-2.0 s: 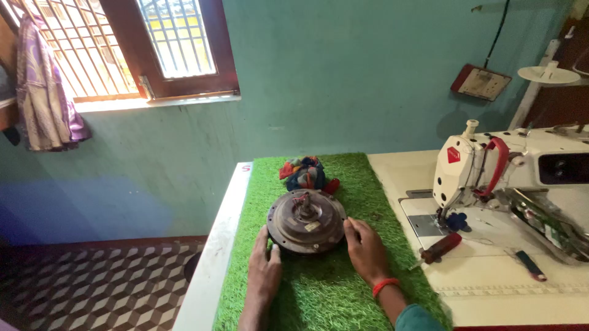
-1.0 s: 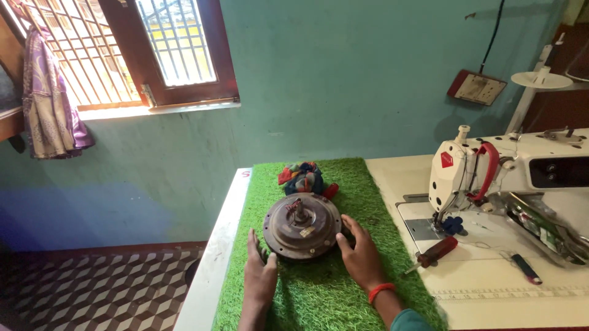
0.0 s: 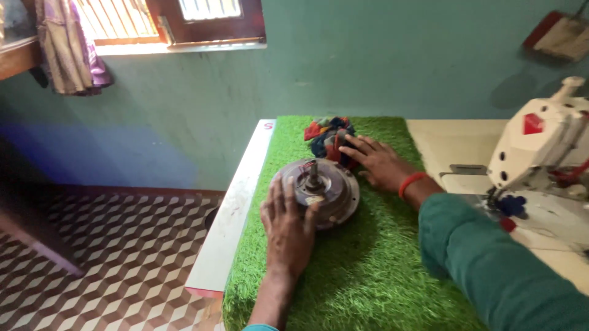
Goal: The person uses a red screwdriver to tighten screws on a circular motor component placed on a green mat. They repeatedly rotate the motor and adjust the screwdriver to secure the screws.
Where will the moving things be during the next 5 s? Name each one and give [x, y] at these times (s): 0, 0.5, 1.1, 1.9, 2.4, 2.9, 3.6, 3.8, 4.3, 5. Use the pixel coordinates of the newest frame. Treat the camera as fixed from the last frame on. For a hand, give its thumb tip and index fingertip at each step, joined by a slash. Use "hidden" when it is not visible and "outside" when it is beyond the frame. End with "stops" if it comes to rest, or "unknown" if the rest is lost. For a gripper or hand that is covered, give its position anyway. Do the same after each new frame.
multicolored cloth: [330, 139] [356, 139] [392, 150] stops
left hand: [317, 206]/[286, 178] [341, 232]/[312, 185] [336, 229]/[301, 181] [286, 197]/[258, 184] [289, 204]/[267, 188] [287, 203]/[265, 190] stops
right hand: [361, 173]/[340, 145] [353, 168]/[353, 157] [353, 169]/[354, 166] [349, 200]/[352, 196] [334, 217]/[334, 210] [340, 210]/[343, 204] [342, 208]/[344, 202] [342, 209]/[347, 201] [338, 209]/[353, 204] [342, 207]/[348, 201]

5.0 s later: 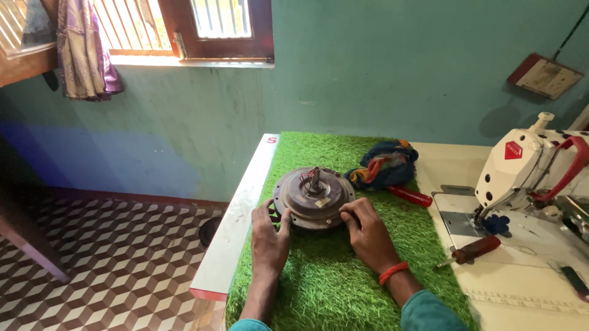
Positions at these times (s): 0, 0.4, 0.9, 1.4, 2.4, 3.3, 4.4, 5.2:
right hand: [340, 212]/[345, 208] [339, 211]/[343, 206] [338, 214]/[351, 209] [340, 211]/[342, 206] [348, 210]/[347, 205] [352, 205]/[351, 203] [339, 211]/[345, 209] [337, 212]/[347, 212]

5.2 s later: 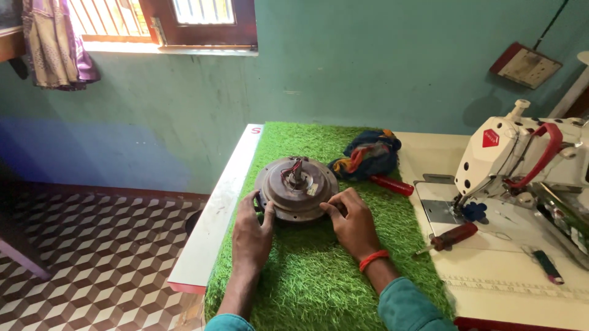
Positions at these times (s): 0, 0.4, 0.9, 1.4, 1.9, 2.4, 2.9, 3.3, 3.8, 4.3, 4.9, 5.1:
multicolored cloth: [369, 154] [369, 154] [369, 154] [369, 154] [369, 154] [369, 154] [369, 154] [369, 154] [369, 154] [369, 154] [368, 169] [370, 166]
bright red screwdriver (handle): [392, 185] [392, 185] [392, 185] [392, 185] [392, 185] [392, 185] [392, 185] [392, 185] [392, 185] [386, 180] [341, 204] [332, 218]
metal screwdriver shaft: hidden hidden hidden hidden hidden hidden hidden hidden hidden hidden [310, 166] [301, 191]
left hand: [271, 204]/[255, 191] [272, 205]/[256, 191] [271, 205]/[257, 193] [272, 205]/[256, 192] [270, 204]/[252, 190] [275, 204]/[253, 187] [308, 224]/[278, 183] [307, 225]/[279, 184] [294, 219]/[289, 186] [285, 221]/[289, 186] [298, 211]/[287, 187] [293, 204]/[285, 184]
right hand: [321, 205]/[331, 205] [324, 206]/[330, 204] [321, 206]/[330, 205] [323, 206]/[328, 204] [323, 207]/[330, 206] [350, 193]/[345, 189] [323, 206]/[332, 204] [325, 206]/[329, 204] [336, 196]/[336, 195] [384, 186]/[389, 176] [338, 207]/[340, 194] [327, 225]/[331, 207]

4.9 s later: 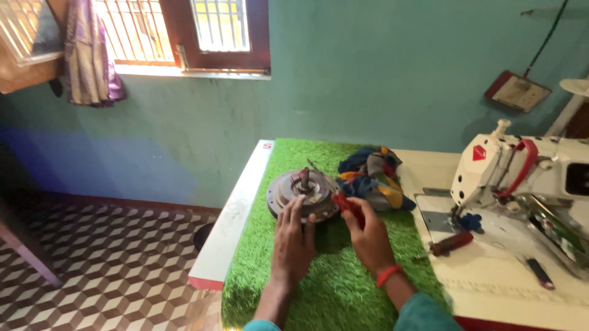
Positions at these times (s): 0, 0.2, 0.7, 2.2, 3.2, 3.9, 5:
bright red screwdriver (handle): [349, 209] [342, 220] [328, 234] [270, 245] [286, 233] [292, 242] [283, 235]
metal screwdriver shaft: [320, 176] [313, 198] [295, 215] [240, 227] [246, 215] [240, 217] [273, 157]
left hand: [310, 215]/[300, 194] [305, 209]/[298, 192] [289, 206]/[302, 203] [226, 218]/[234, 217] [242, 213]/[252, 208] [240, 215]/[251, 215] [279, 216]/[288, 212]
right hand: [346, 212]/[348, 201] [336, 228]/[340, 212] [318, 237]/[322, 218] [267, 245]/[276, 251] [267, 234]/[273, 229] [264, 231]/[263, 230] [276, 178]/[269, 185]

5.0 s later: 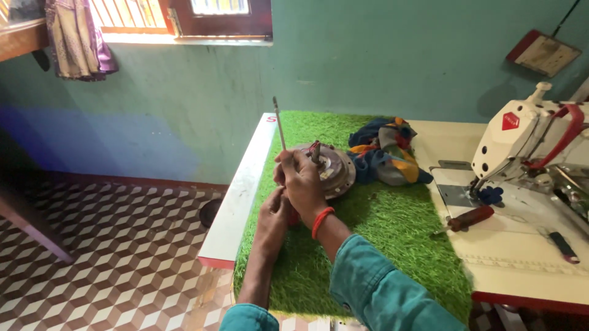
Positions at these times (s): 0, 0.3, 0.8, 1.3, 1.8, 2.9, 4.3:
bright red screwdriver (handle): [292, 211] [278, 192] [273, 193] [271, 194] [273, 193] [265, 189] [272, 183]
metal screwdriver shaft: [280, 129] [291, 122] [301, 144] [284, 153] [273, 157] [239, 144] [261, 137]
left hand: [287, 192]/[296, 188] [289, 190]/[289, 186] [284, 187]/[282, 180] [284, 188]/[282, 181] [285, 188]/[284, 182] [276, 190]/[269, 175] [278, 181]/[282, 177]
right hand: [283, 152]/[276, 160] [293, 147]/[293, 129] [299, 129]/[296, 136] [284, 135]/[283, 148] [268, 144]/[271, 147] [233, 144]/[234, 152] [255, 113]/[256, 135]

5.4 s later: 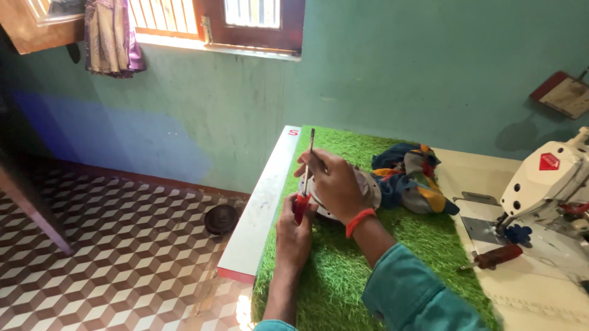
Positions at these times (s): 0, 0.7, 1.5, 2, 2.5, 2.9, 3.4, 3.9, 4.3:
bright red screwdriver (handle): [300, 208] [307, 200] [316, 166] [332, 154] [324, 155] [313, 177] [322, 171] [287, 210] [304, 192]
metal screwdriver shaft: [308, 162] [260, 181] [297, 209] [309, 192] [305, 196] [301, 220] [278, 147] [302, 144] [325, 141]
left hand: [314, 202]/[307, 197] [282, 195]/[304, 197] [279, 239]/[278, 223] [278, 237]/[276, 219] [276, 236]/[274, 218] [281, 232]/[278, 213] [284, 214]/[281, 216] [293, 218]/[282, 201] [296, 216]/[282, 199]
right hand: [305, 154]/[300, 161] [314, 198]/[308, 194] [314, 144]/[319, 138] [326, 131]/[330, 123] [316, 134]/[315, 122] [305, 155]/[302, 143] [335, 165]/[336, 169] [303, 206]/[297, 207] [323, 114]/[316, 133]

